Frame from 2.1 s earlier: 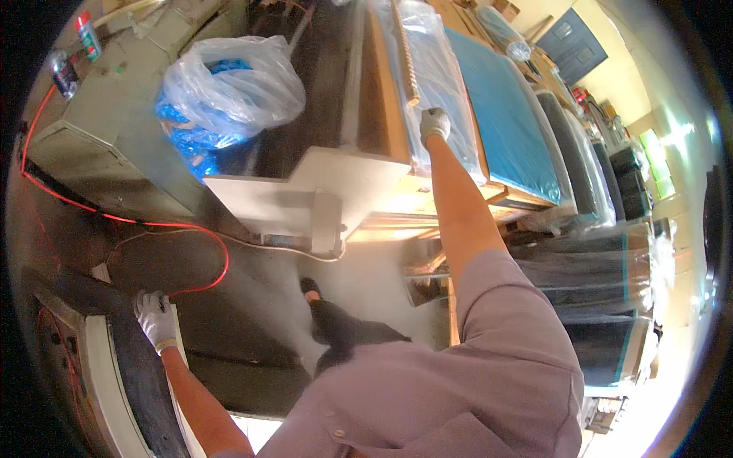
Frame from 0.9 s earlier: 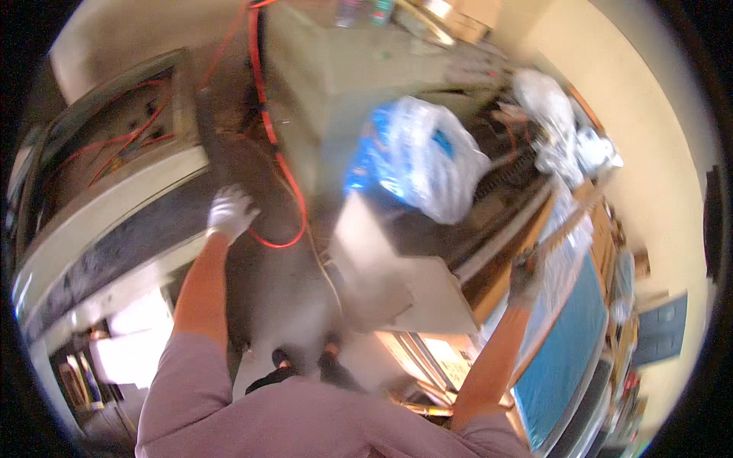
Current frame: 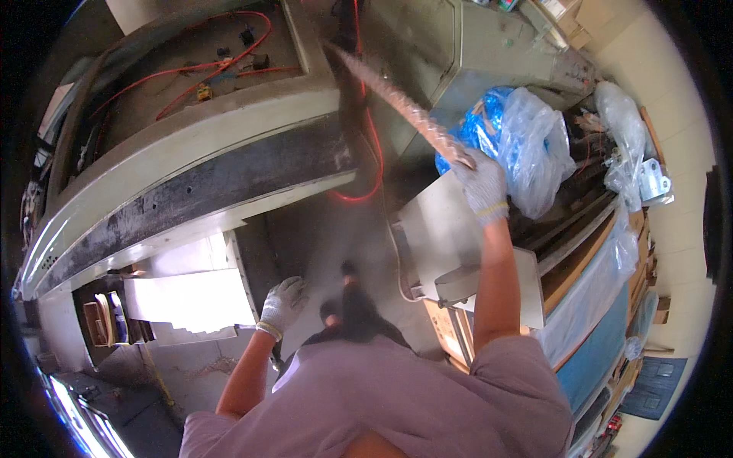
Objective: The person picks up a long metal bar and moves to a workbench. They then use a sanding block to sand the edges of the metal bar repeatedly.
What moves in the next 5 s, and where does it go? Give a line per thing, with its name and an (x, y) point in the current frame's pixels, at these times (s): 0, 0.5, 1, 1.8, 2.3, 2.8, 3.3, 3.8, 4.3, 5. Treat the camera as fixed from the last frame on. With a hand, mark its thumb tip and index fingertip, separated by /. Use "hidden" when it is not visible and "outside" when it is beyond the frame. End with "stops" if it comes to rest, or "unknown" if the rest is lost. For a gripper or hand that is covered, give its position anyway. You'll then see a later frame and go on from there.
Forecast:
long notched wooden stick: (403, 106) (376, 131) (365, 115) (389, 45) (349, 74) (338, 76) (341, 88) (392, 94) (362, 89) outside
red air hose: (370, 124) (370, 124) (370, 124) (370, 124) (370, 124) (370, 124) (402, 107) (418, 105) (391, 132) (396, 133)
left hand: (306, 298)/(302, 282) (305, 284)/(299, 274) (307, 285)/(303, 273) (404, 70)/(367, 59) (364, 46)/(365, 59) (348, 52)/(355, 62) (350, 73)/(354, 77) (412, 102)/(407, 111) (381, 92)/(375, 101) outside
right hand: (452, 161)/(456, 148) (386, 111)/(393, 107) (363, 88)/(370, 83) outside/(397, 2) (383, 169)/(394, 175) (373, 104)/(366, 84) (394, 101)/(399, 94) (395, 66)/(376, 56) (388, 156)/(385, 163) (388, 163)/(387, 171)

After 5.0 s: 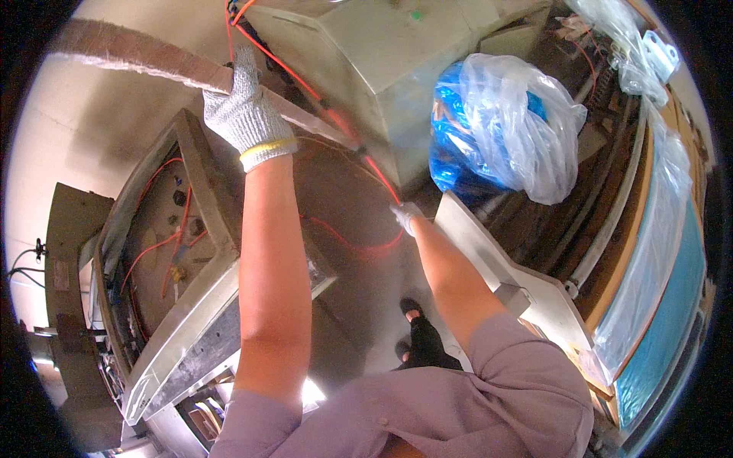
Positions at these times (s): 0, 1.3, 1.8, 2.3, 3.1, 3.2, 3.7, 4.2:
long notched wooden stick: (229, 82) (513, 335) (625, 308) hidden hidden hidden hidden hidden
left hand: (243, 50)/(233, 56) (245, 386)/(246, 371) (539, 380)/(543, 362) (402, 457)/(405, 456) outside outside outside outside
right hand: (387, 205)/(391, 211) (559, 343)/(534, 332) (638, 289)/(628, 279) (377, 411)/(374, 408) outside outside outside outside

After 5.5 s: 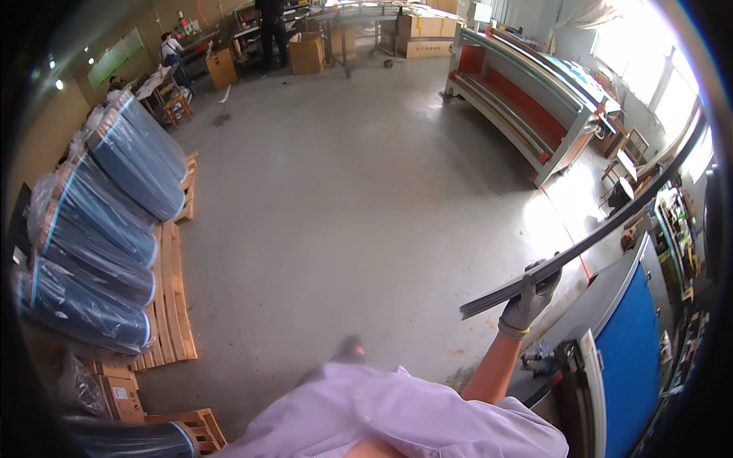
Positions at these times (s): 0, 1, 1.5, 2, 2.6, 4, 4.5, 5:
stack of long dark metallic strips: (607, 229) (491, 40) (467, 21) (448, 12) (458, 16) (500, 31) (533, 59) (549, 78)
left hand: (266, 417)/(258, 421) (318, 205)/(309, 215) (383, 72)/(381, 74) (343, 113)/(337, 121) (404, 31)/(404, 33) (499, 31)/(503, 34) (524, 58)/(527, 62) (539, 73)/(545, 73)
right hand: (527, 276)/(553, 256) (470, 76)/(483, 75) (450, 51)/(460, 49) (436, 31)/(442, 30) (444, 27)/(452, 28) (493, 38)/(502, 39) (518, 58)/(528, 59) (541, 77)/(550, 78)

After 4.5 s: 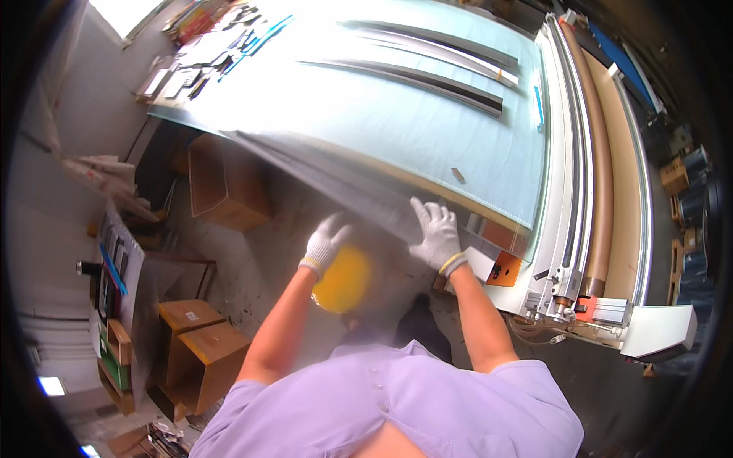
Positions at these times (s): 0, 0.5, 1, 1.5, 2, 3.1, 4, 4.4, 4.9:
stack of long dark metallic strips: (338, 183) (374, 121) (381, 127) (389, 117) (352, 164) (357, 170) stops
small metal blade: (458, 175) (458, 175) (458, 175) hidden hidden (432, 186) (431, 185) (428, 186) (425, 185)
white paper label: hidden (470, 154) (459, 144) (467, 138) (420, 187) (416, 191) stops
left hand: (349, 226)/(341, 213) (342, 164)/(331, 141) (334, 158)/(328, 131) (368, 125)/(378, 96) (309, 162)/(325, 131) (398, 202)/(416, 193) stops
right hand: (412, 247)/(416, 198) (417, 147)/(410, 114) (470, 161)/(475, 157) (433, 205)/(445, 192) (425, 217)/(426, 213) (435, 191)/(437, 186) (434, 192)/(436, 186) (431, 192)/(433, 186) (427, 196)/(429, 187)

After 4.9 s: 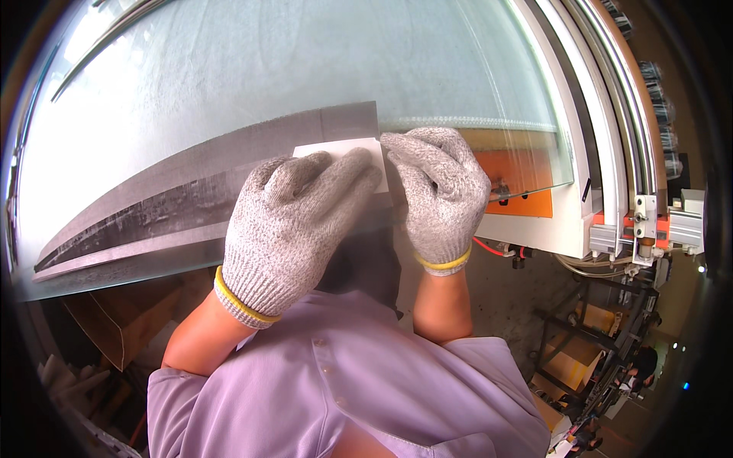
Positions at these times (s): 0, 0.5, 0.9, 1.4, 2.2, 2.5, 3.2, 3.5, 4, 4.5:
stack of long dark metallic strips: (212, 190) (209, 191) (211, 193) (210, 192) (195, 188) (192, 193) (193, 189) (179, 200) (178, 197) (204, 168)
small metal blade: (380, 140) (424, 122) hidden hidden (400, 172) (407, 182) (399, 152) (375, 142) (376, 133) (377, 126)
white paper label: (341, 156) (346, 156) (357, 158) (358, 161) (510, 119) stops
white paper label: hidden hidden hidden hidden hidden hidden hidden (332, 170) (332, 170) (350, 162)
left hand: (336, 220)/(364, 175) (340, 218)/(365, 178) (339, 228)/(363, 189) (340, 221)/(354, 188) (329, 195)/(309, 130) (325, 189)/(305, 129) (330, 186)/(307, 128) (291, 154)/(289, 113) (295, 208)/(311, 179) (304, 169)/(335, 139)
right hand: (394, 161)/(392, 139) (424, 132)/(433, 121) (387, 144)/(397, 137) (391, 159)/(404, 147) (394, 222)/(410, 165) (424, 196)/(425, 186) (412, 153)/(410, 144) (390, 146)/(389, 136) (349, 118)/(347, 111) (397, 130)/(396, 122)

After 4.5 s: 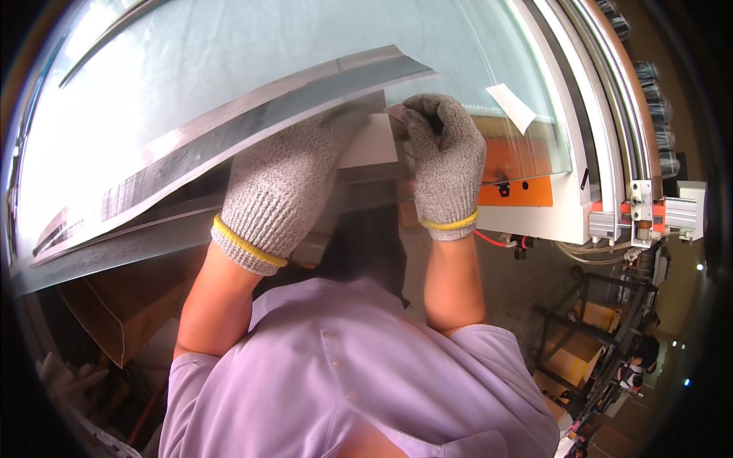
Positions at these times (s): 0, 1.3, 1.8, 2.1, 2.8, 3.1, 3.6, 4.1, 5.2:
small metal blade: (392, 111) (390, 118) (386, 119) (388, 117) (415, 114) (426, 113) (442, 112) hidden hidden
white paper label: (369, 141) (368, 145) (367, 145) (368, 145) (367, 148) (367, 147) (365, 144) (371, 145) (408, 206)
left hand: (324, 148)/(354, 121) (308, 161)/(333, 133) (301, 162)/(339, 131) (313, 159)/(344, 125) (299, 165)/(335, 135) (304, 166)/(334, 135) (324, 153)/(342, 123) (335, 156)/(346, 123) (309, 198)/(280, 128)
right hand: (410, 115)/(409, 108) (401, 129)/(402, 116) (395, 134)/(399, 117) (399, 134)/(401, 116) (399, 132)/(402, 116) (397, 132)/(399, 116) (442, 116)/(449, 97) (402, 128)/(408, 121) (471, 150)/(472, 136)

